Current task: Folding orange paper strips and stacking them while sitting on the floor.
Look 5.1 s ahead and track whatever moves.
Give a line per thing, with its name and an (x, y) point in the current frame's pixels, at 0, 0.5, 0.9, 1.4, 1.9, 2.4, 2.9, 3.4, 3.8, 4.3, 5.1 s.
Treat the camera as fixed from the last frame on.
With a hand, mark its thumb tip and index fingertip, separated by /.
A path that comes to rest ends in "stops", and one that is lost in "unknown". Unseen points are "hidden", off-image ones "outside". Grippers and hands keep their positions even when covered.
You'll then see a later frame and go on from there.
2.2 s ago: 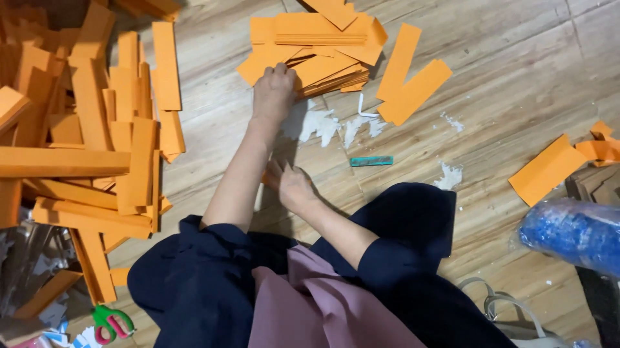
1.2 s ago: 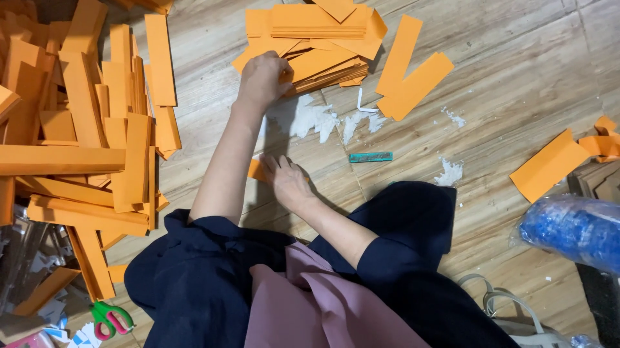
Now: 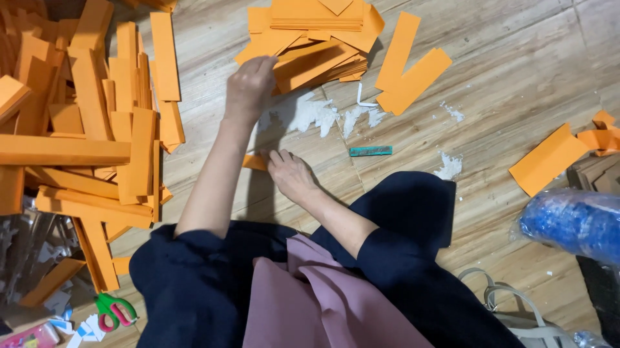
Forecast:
orange paper strip: (269, 165) (252, 218) (252, 218) (252, 218) (252, 218) (259, 220) (260, 226) (258, 217) (270, 206) (270, 201) (244, 223)
orange paper strip: (306, 55) (259, 179) (282, 182) (279, 189) (276, 185) (273, 188) (275, 193) (275, 177) (285, 174) (281, 172) (258, 191)
left hand: (263, 66)/(274, 60) (222, 197)/(225, 194) (252, 212)/(253, 210) (266, 211)/(253, 192) (256, 197)/(253, 194) (258, 208)/(242, 189) (261, 214)/(248, 194) (245, 195)/(245, 194) (251, 192)/(249, 188) (251, 192)/(248, 183) (282, 181)/(274, 181)
right hand: (281, 166)/(268, 155) (270, 207)/(271, 192) (299, 177)/(304, 165) (296, 195)/(282, 174) (291, 187)/(291, 182) (287, 210)/(288, 181) (291, 210)/(290, 185) (301, 181)/(295, 177) (304, 181)/(308, 165) (302, 171)/(305, 162) (285, 181)/(279, 183)

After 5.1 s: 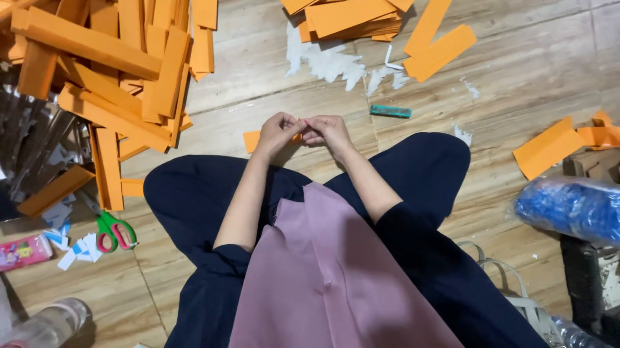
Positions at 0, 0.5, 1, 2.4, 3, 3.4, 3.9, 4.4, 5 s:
orange paper strip: (276, 138) (288, 137) (295, 133) (330, 65) (292, 112) (313, 93) (306, 125) (304, 109) (300, 111)
orange paper strip: (276, 136) (286, 134) (292, 130) (214, 103) outside (367, 4) stops
left hand: (306, 122)/(296, 124) (303, 125)/(296, 123) (302, 126)/(295, 124) (196, 127)/(193, 131) (380, 19)/outside (299, 112)/(299, 75) (278, 130)/(281, 126) (275, 124)/(273, 130) (275, 126)/(273, 130)
right hand: (309, 122)/(302, 125) (310, 120)/(303, 122) (310, 116)/(303, 122) (360, 72)/(358, 58) (326, 98)/(321, 105) (339, 94)/(338, 86) (289, 130)/(289, 126) (293, 118)/(298, 120) (291, 118)/(294, 120)

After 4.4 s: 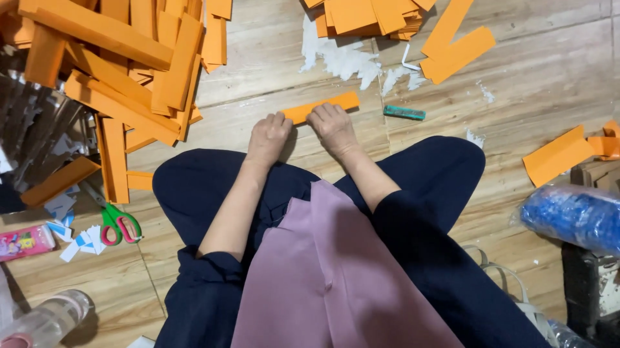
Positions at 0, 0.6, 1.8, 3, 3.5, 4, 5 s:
orange paper strip: (318, 108) (313, 110) (318, 108) (327, 107) (329, 106) (320, 107) (297, 101)
left hand: (287, 123)/(284, 128) (287, 124)/(285, 128) (307, 118)/(302, 118) (317, 115)/(315, 116) (332, 110)/(330, 110) (311, 121)/(310, 116) (309, 119)/(305, 90)
right hand: (307, 117)/(312, 120) (304, 117)/(307, 120) (321, 120)/(325, 114) (339, 110)/(343, 108) (349, 107)/(351, 104) (349, 106)/(354, 104) (309, 132)/(313, 138)

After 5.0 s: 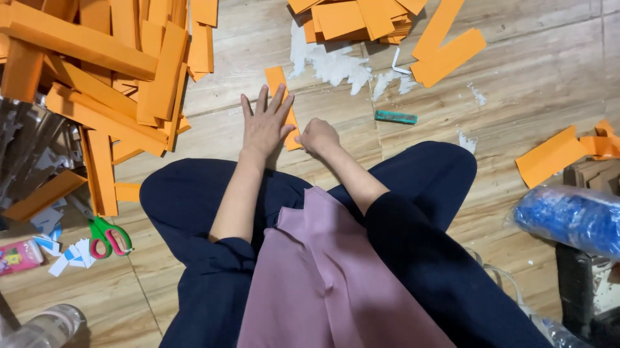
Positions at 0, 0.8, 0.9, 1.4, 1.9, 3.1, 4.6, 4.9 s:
orange paper strip: (284, 108) (285, 107) (285, 106) (283, 102) (282, 102) (272, 131) (274, 149) (275, 146)
small teal creasing tool: (396, 117) (318, 126) (316, 119) (304, 79) (284, 47) (375, 140) (381, 148) (381, 148)
left hand: (297, 126)/(292, 97) (300, 144)/(281, 84) (300, 145)/(279, 83) (299, 140)/(273, 81) (300, 140)/(272, 77) (258, 133)/(256, 131) (288, 141)/(293, 133) (283, 141)/(283, 131)
right hand: (298, 139)/(303, 144) (302, 128)/(302, 129) (299, 123)/(300, 125) (282, 80)/(285, 85) (276, 43)/(277, 53) (343, 126)/(345, 115) (305, 153)/(300, 146) (308, 143)/(315, 119)

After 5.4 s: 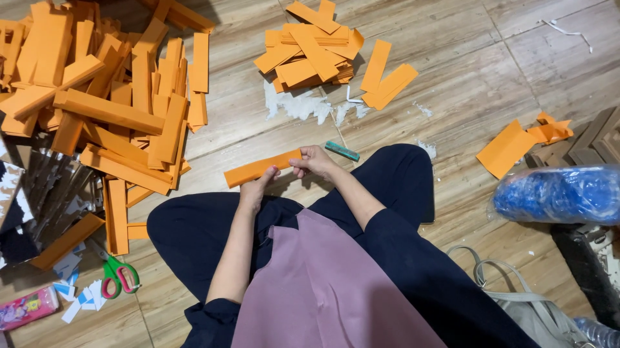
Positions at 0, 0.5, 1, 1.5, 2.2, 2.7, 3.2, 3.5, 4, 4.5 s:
orange paper strip: (263, 168) (271, 156) (277, 148) (272, 163) (285, 178) (283, 177) (279, 169) (260, 160) (265, 156) (166, 93)
left hand: (276, 167)/(270, 169) (264, 162)/(260, 164) (247, 159)/(249, 165) (258, 163)/(259, 167) (285, 179)/(281, 180) (288, 184)/(283, 181) (282, 177)/(278, 174) (264, 160)/(263, 163) (266, 154)/(266, 158) (282, 161)/(282, 161)
right hand: (288, 163)/(291, 162) (296, 152)/(297, 150) (306, 141)/(304, 143) (292, 170)/(293, 163) (289, 187)/(288, 183) (290, 187)/(292, 182) (285, 183)/(288, 176) (287, 156)/(290, 150) (281, 152)/(288, 159) (194, 91)/(199, 102)

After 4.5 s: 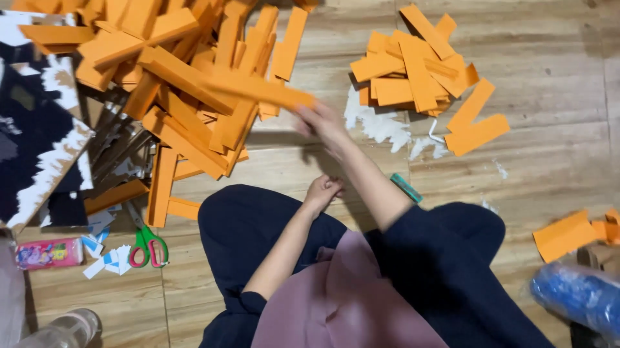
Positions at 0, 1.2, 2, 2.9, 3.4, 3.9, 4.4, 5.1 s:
orange paper strip: (260, 89) (243, 138) stops
orange paper strip: (418, 74) (352, 153) (349, 162) (361, 170) (350, 160) (346, 164) (342, 164) (349, 161)
left hand: (343, 183)/(342, 180) (294, 147)/(328, 155) (328, 169)/(329, 166) (337, 182)/(337, 174) (324, 165)/(320, 169) (320, 178)/(316, 179) (317, 175)/(316, 175) (345, 172)/(342, 172)
right hand: (299, 104)/(299, 116) (391, 151)/(384, 144) (372, 165)/(372, 161) (355, 171)/(355, 168) (348, 161)/(355, 165) (341, 173)/(344, 174) (338, 169)/(343, 167) (344, 169)/(346, 169)

